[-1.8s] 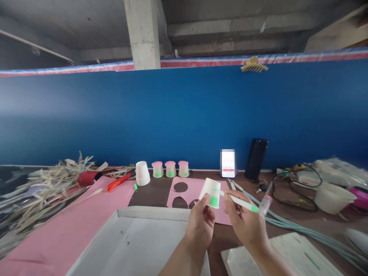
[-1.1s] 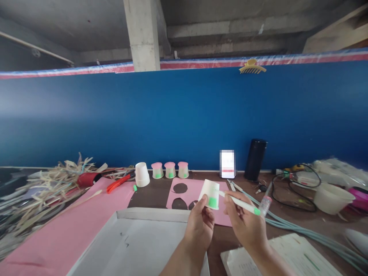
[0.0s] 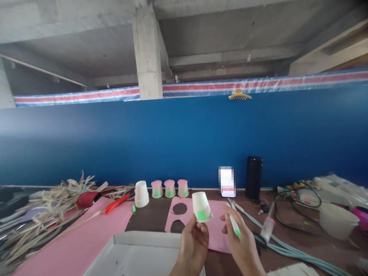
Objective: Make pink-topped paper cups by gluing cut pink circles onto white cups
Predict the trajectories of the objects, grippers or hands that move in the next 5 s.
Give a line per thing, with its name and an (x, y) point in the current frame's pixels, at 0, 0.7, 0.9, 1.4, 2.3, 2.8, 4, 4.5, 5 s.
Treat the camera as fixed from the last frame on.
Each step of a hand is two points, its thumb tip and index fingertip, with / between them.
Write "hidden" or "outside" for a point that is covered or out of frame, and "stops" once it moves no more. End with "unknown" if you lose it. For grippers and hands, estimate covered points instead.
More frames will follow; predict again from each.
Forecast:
white paper cup with green patch: (202, 207) (200, 208) (201, 209) (201, 210) (201, 209) (206, 211) (216, 215) (224, 210) (231, 205)
white marker with green end: (233, 222) (233, 219) (233, 222) (235, 215) (232, 214) (231, 219) (237, 220) (245, 219) (253, 217)
left hand: (195, 215)/(197, 215) (194, 217)/(195, 218) (194, 217)/(195, 218) (195, 217)/(196, 219) (194, 217)/(194, 217) (198, 217)/(199, 217) (211, 224)/(212, 227) (198, 218)/(198, 216) (211, 244)/(206, 246)
right hand: (227, 218)/(223, 207) (241, 232)/(227, 206) (244, 232)/(230, 208) (235, 228)/(228, 215) (233, 217)/(230, 208) (220, 214)/(220, 216) (224, 215)/(227, 212) unknown

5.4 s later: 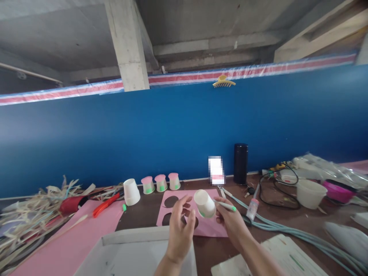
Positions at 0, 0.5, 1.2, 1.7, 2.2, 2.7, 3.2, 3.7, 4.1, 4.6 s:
white paper cup with green patch: (205, 203) (200, 208) (197, 206) (196, 207) (196, 207) (196, 208) (196, 208) (196, 208) (195, 207) (205, 201)
white marker with green end: (225, 205) (221, 206) (229, 202) (227, 200) (247, 196) (238, 199) (238, 199) (236, 205) (240, 206) (240, 206)
left hand: (195, 210)/(189, 197) (201, 212)/(190, 197) (194, 208)/(186, 197) (193, 208)/(186, 197) (193, 208)/(185, 197) (193, 208)/(186, 198) (193, 207)/(187, 198) (193, 208)/(187, 198) (193, 208)/(185, 198) (204, 199)/(197, 186)
right hand: (215, 201)/(216, 198) (211, 204)/(211, 202) (219, 200)/(220, 195) (222, 199)/(221, 190) (240, 199)/(242, 187) (238, 209)/(233, 195) (241, 209)/(232, 200) (242, 207)/(234, 197) (228, 205)/(222, 200) (223, 217)/(215, 207)

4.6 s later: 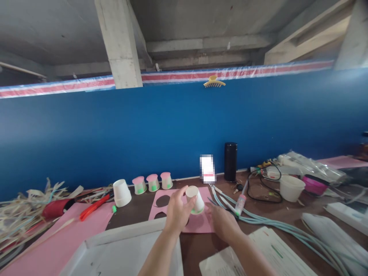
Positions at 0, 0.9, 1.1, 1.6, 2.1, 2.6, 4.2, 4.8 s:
white paper cup with green patch: (195, 199) (199, 210) (199, 211) stops
white marker with green end: (228, 205) (228, 205) (228, 205) (228, 205) (228, 205) (228, 205) (230, 195) (213, 222)
left hand: (194, 197)/(188, 185) (198, 207)/(193, 196) (199, 208)/(194, 196) (200, 210)/(196, 198) stops
right hand: (213, 214)/(205, 205) (226, 197)/(221, 194) (227, 198)/(223, 195) (226, 198)/(222, 196) (225, 199)/(222, 197) (231, 196)/(228, 193) (228, 189)/(230, 190) (213, 227)/(210, 224)

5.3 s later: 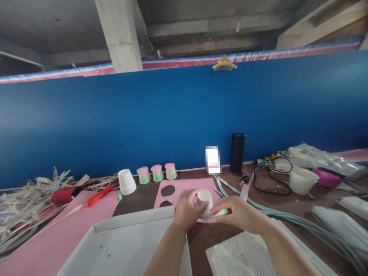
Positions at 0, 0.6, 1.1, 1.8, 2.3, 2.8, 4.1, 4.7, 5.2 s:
white marker with green end: (219, 214) (218, 213) (218, 213) (221, 211) (224, 208) (224, 205) (223, 200) (223, 197) (222, 197)
right hand: (215, 219)/(210, 216) (217, 218)/(210, 216) (217, 217)/(209, 216) (223, 212)/(218, 213) (224, 209)/(221, 209) (225, 205)/(222, 204) (223, 200)/(220, 199) (222, 197)/(221, 196) (222, 196)/(220, 195)

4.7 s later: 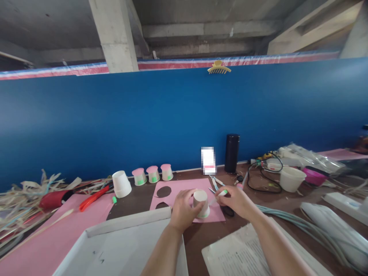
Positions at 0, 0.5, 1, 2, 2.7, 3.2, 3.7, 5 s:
white marker with green end: (219, 196) (218, 196) (217, 195) (217, 191) (213, 189) (207, 188) (207, 184) (196, 230)
right hand: (218, 197)/(216, 196) (217, 196)/(215, 195) (216, 195)/(214, 194) (212, 190)/(213, 190) (209, 188)/(210, 188) (205, 187)/(203, 179) (208, 181)/(207, 173) (203, 228)/(193, 235)

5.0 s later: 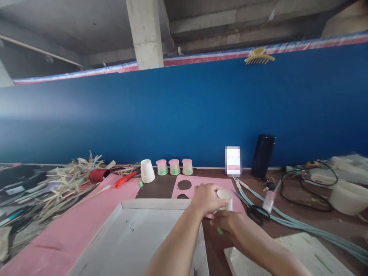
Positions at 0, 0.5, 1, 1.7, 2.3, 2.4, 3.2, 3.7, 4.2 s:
white paper cup with green patch: (225, 201) (225, 200) (225, 200) (225, 201) (225, 202) (225, 202) (224, 203) (205, 178) (180, 180)
white marker with green end: (219, 228) (218, 226) (218, 224) (227, 220) (232, 220) (234, 220) (240, 216) (272, 180) (260, 181)
left hand: (230, 202)/(225, 192) (232, 203)/(225, 193) (232, 201)/(225, 193) (232, 203)/(225, 195) (232, 203)/(224, 196) (232, 203)/(224, 196) (231, 203)/(223, 193) (202, 175)/(200, 169) (178, 179)/(171, 174)

